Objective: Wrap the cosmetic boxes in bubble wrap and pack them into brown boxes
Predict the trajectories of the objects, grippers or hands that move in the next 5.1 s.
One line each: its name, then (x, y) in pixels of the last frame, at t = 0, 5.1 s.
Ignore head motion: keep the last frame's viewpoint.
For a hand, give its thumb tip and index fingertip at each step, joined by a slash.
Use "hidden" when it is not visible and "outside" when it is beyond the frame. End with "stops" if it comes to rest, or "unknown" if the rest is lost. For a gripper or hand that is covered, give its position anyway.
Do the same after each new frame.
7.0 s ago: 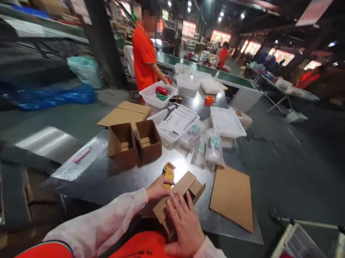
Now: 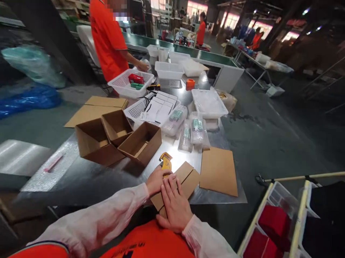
yellow tape dispenser: (166, 163) (188, 163)
small brown cardboard box: (178, 186) (156, 153)
small brown cardboard box: (218, 171) (199, 187)
left hand: (173, 174)/(172, 176) (192, 178)/(188, 176)
right hand: (155, 216)/(159, 184) (218, 180)/(213, 174)

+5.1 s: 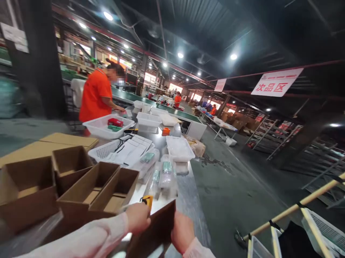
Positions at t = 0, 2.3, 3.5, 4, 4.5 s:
yellow tape dispenser: (147, 204) (147, 211) (182, 189) (176, 208) (168, 233)
small brown cardboard box: (155, 233) (166, 228) (164, 247) (155, 247) (171, 257)
left hand: (148, 222)/(144, 223) (152, 232)/(151, 225) (178, 199)/(182, 191) unknown
right hand: (176, 223)/(173, 216) (127, 255)/(134, 225) outside/(145, 229) (135, 243)/(137, 226) outside

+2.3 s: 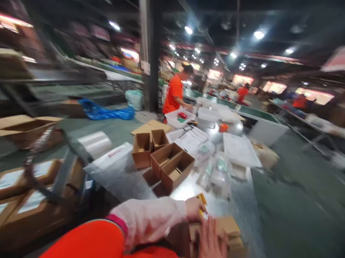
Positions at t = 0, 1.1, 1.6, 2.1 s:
yellow tape dispenser: (202, 203) (244, 204) (234, 221) (222, 242)
small brown cardboard box: (220, 235) (214, 252) (204, 243) outside
left hand: (204, 226)/(204, 219) (238, 212)/(243, 205) unknown
right hand: (183, 230)/(190, 209) (185, 238)/(199, 219) (190, 225)/(192, 211) outside/(196, 251)

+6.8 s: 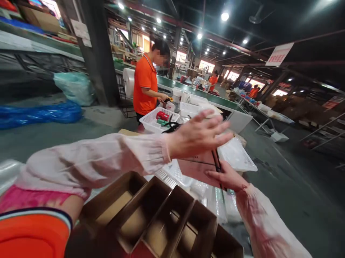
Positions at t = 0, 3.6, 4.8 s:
left hand: (212, 141)/(216, 138) (125, 192)/(122, 188) (113, 201)/(118, 182)

